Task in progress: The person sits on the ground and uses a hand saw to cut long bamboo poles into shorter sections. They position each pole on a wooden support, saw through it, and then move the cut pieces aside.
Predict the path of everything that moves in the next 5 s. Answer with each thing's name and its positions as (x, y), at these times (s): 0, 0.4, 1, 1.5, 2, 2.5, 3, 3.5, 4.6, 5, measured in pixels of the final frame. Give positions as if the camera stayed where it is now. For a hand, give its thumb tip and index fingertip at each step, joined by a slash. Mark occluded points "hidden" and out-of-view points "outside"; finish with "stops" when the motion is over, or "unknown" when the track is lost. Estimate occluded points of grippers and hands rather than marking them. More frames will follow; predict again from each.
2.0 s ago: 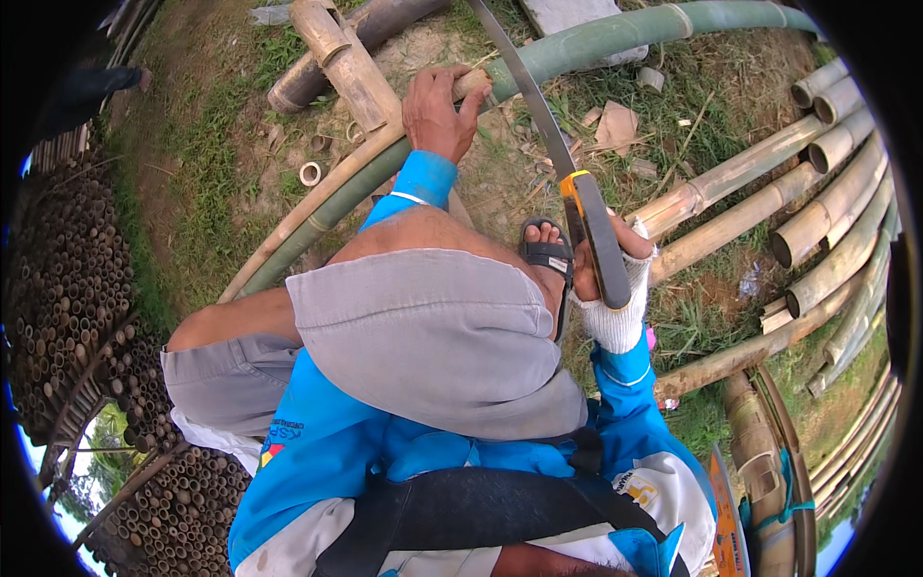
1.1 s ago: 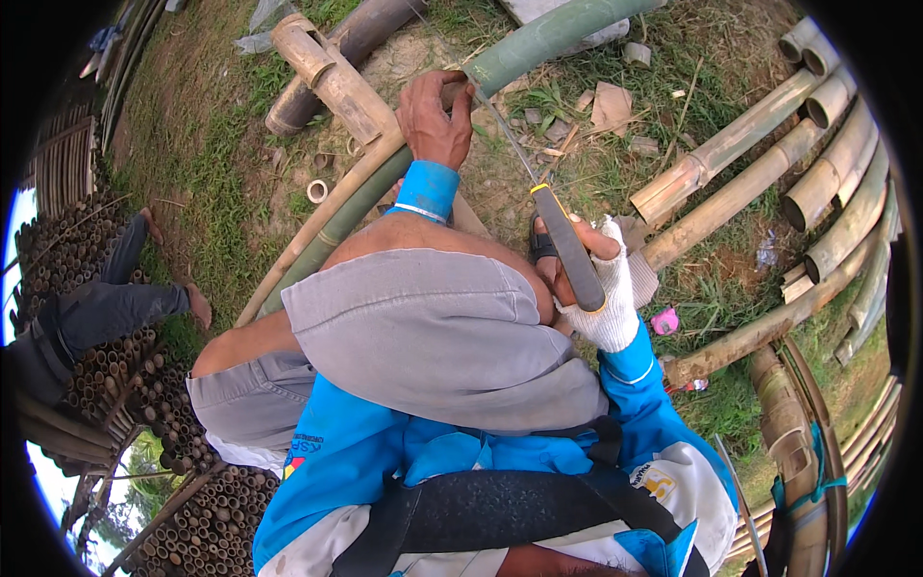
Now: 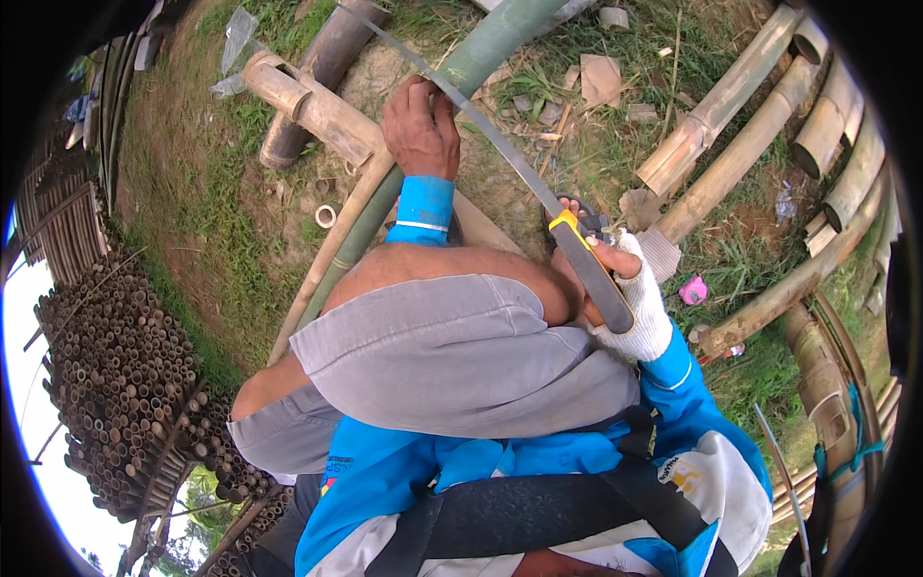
hand saw with black and yellow handle: (554, 211) (558, 213) (572, 220) (574, 220) (574, 225) (554, 207) (541, 201) (521, 179) (550, 208) (467, 112)
left hand: (446, 99)/(436, 90) (443, 96)/(433, 87) (451, 94)/(433, 84) (448, 94)/(431, 81) (443, 93)/(426, 78) (441, 97)/(423, 82) (443, 95)/(423, 83) (441, 95)/(418, 82) (451, 91)/(430, 75) (447, 89)/(427, 75)
right hand: (580, 295)/(575, 234) (576, 273)/(577, 215) (595, 288)/(599, 240) (598, 277)/(599, 239) (590, 292)/(591, 239) (584, 283)/(578, 228) (571, 272)/(569, 215) (554, 270)/(550, 205) (583, 279)/(579, 225) (532, 207)/(518, 144)

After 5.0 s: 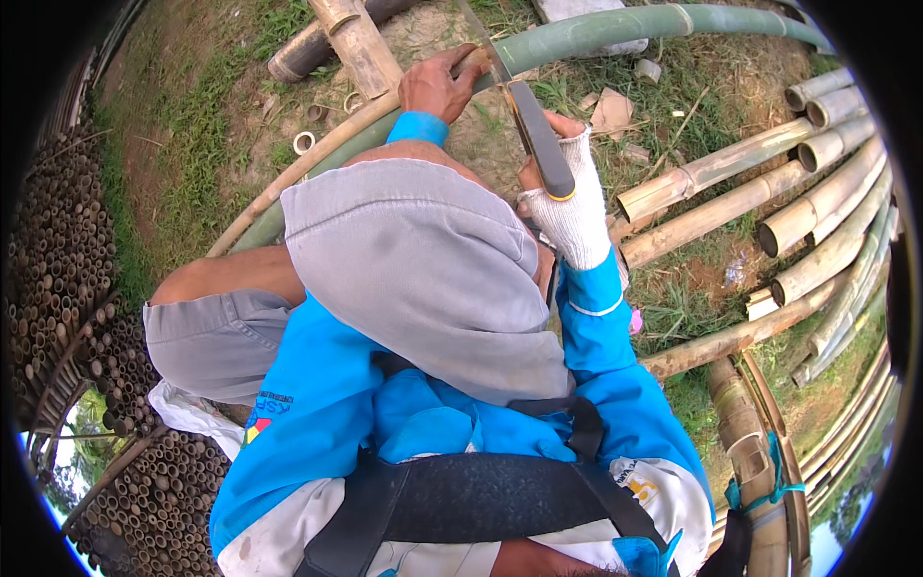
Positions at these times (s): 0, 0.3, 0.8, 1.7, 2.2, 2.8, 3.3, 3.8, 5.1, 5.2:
hand saw with black and yellow handle: (509, 84) (552, 192) (559, 217) (529, 157) (532, 146) (555, 201) (577, 121) (576, 127) (610, 259) (611, 252)
pale split bamboo strip: (306, 163) (301, 165) (306, 160) (316, 150) (311, 156) (301, 166) (306, 158) (294, 150) (283, 152) (283, 152)
left hand: (485, 63)/(471, 45) (487, 66)/(471, 46) (480, 67)/(466, 47) (479, 67)/(463, 49) (483, 66)/(470, 48) (485, 69)/(472, 49) (466, 61)/(460, 46) (453, 52)/(448, 41) (499, 89)/(482, 57) (498, 90)/(481, 59)
right hand: (530, 186)/(541, 127) (545, 259)/(572, 209) (552, 282)/(573, 236) (534, 243)/(549, 187) (534, 236)/(550, 181) (547, 260)/(568, 215) (588, 199)/(607, 155) (585, 203)/(605, 162) (615, 317)/(628, 278) (616, 318)/(629, 279)

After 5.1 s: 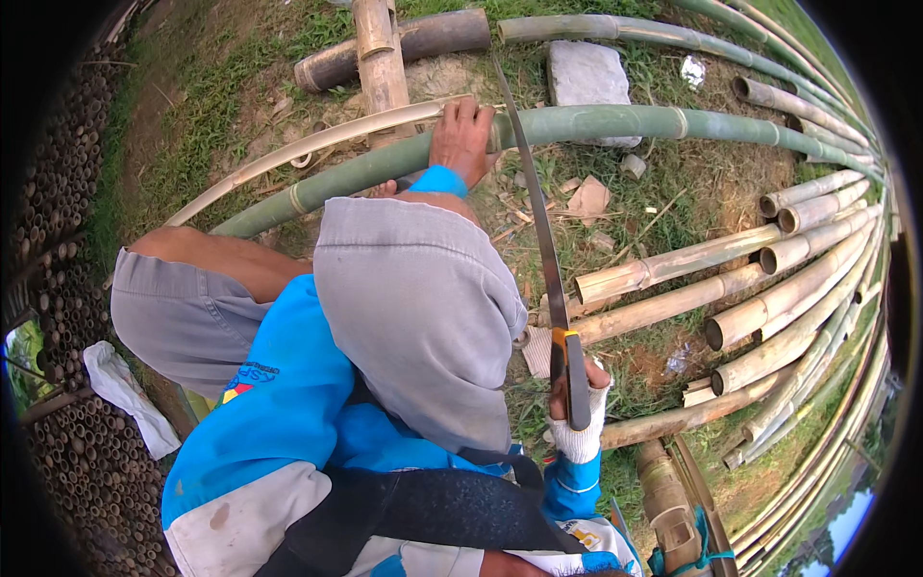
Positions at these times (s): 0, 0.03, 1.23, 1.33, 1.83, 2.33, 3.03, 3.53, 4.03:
hand saw with black and yellow handle: (560, 326) (562, 319) (571, 302) (567, 311) (545, 257) (522, 140) (535, 198) (528, 112) (535, 193)
long green bamboo pole: (519, 128) (520, 127) (540, 120) (523, 122) (505, 120) (514, 118) (511, 118) (520, 120) (513, 122)
right hand: (556, 380)/(574, 346) (556, 381)/(574, 346) (571, 358)/(584, 330) (568, 368)/(583, 338) (547, 315)/(565, 284) (528, 214)/(546, 169) (532, 269)/(556, 231) (534, 179)/(551, 137) (535, 261)/(553, 222)

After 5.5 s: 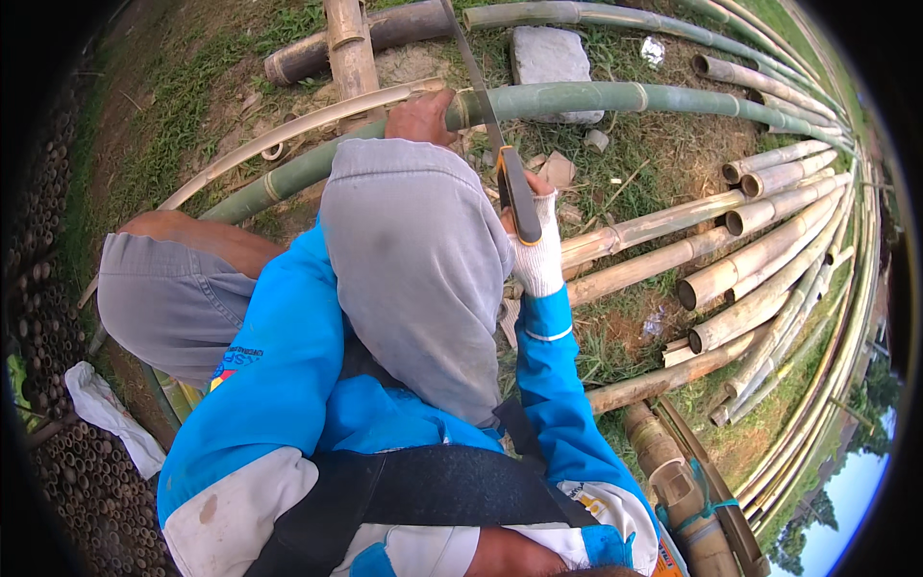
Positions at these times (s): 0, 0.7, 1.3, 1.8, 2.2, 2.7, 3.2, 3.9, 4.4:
hand saw with black and yellow handle: (500, 146) (517, 224) (508, 179) (498, 107) (524, 279) (525, 277) (497, 141) (508, 191) (488, 103)
right hand: (505, 218)/(524, 176) (515, 283)/(536, 243) (509, 242)/(528, 204) (499, 173)/(515, 129) (521, 336)/(541, 296) (522, 334)/(541, 295) (500, 215)/(518, 174) (514, 255)/(529, 215) (497, 168)/(510, 132)

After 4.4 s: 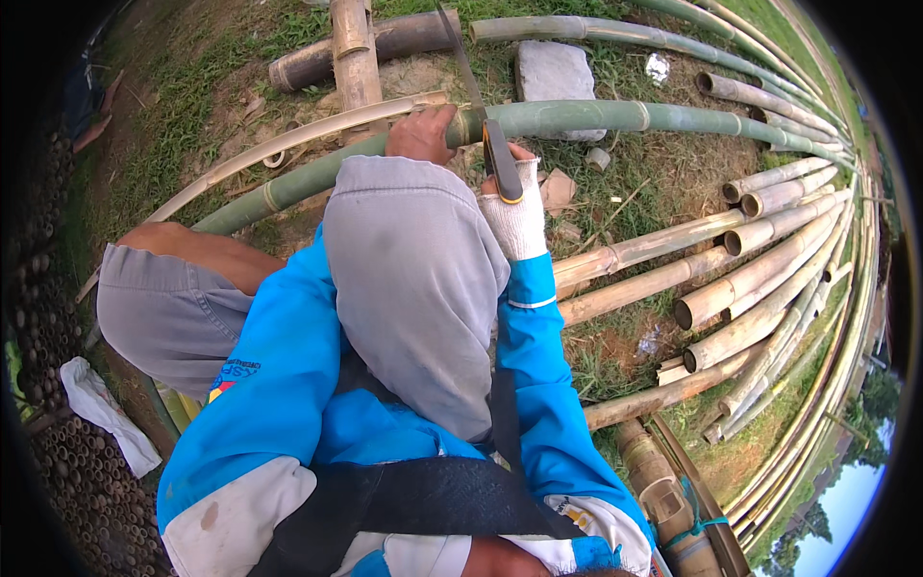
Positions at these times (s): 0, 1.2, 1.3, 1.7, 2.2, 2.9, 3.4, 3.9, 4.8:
hand saw with black and yellow handle: (486, 120) (493, 159) (497, 130) (510, 268) (514, 321) (486, 157) (509, 279) (506, 310) (491, 207)
long green bamboo pole: (483, 123) (480, 124) (487, 123) (465, 128) (464, 127) (469, 126) (467, 129) (463, 129) (472, 128)
right hand: (493, 186)/(508, 149) (493, 221)/(510, 186) (489, 192)/(508, 160) (510, 334)/(528, 290) (514, 378)/(528, 336) (484, 230)/(504, 187) (516, 346)/(530, 302) (502, 377)/(524, 337) (484, 272)/(502, 233)

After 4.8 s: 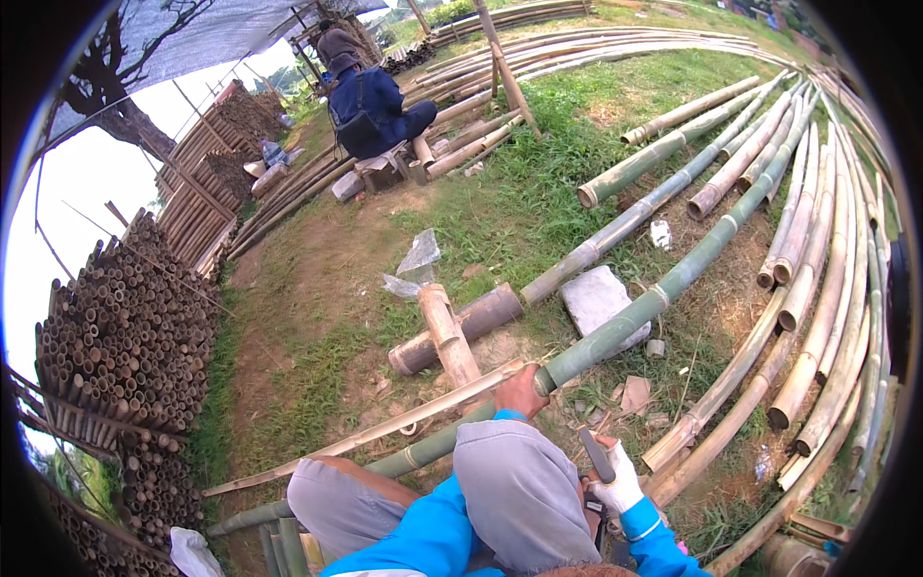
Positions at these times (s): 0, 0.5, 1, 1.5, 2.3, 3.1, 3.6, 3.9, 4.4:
hand saw with black and yellow handle: (581, 428) (615, 495) (600, 459) (564, 389) (562, 398) (614, 496) (602, 466) (614, 487) (556, 410)
left hand: (548, 399)/(536, 369) (547, 400)/(536, 372) (547, 401)/(535, 371) (552, 397)/(540, 367) (551, 403)/(536, 374) (547, 402)/(536, 370) (543, 404)/(532, 370) (540, 402)/(531, 369) (456, 355)/(464, 325)
right hand: (590, 478)/(595, 445) (625, 545)/(634, 511) (612, 508)/(619, 474) (575, 439)/(582, 405) (576, 445)/(581, 412) (635, 564)/(643, 526) (611, 510)/(620, 485) (637, 518)/(647, 508) (655, 488)/(670, 475)

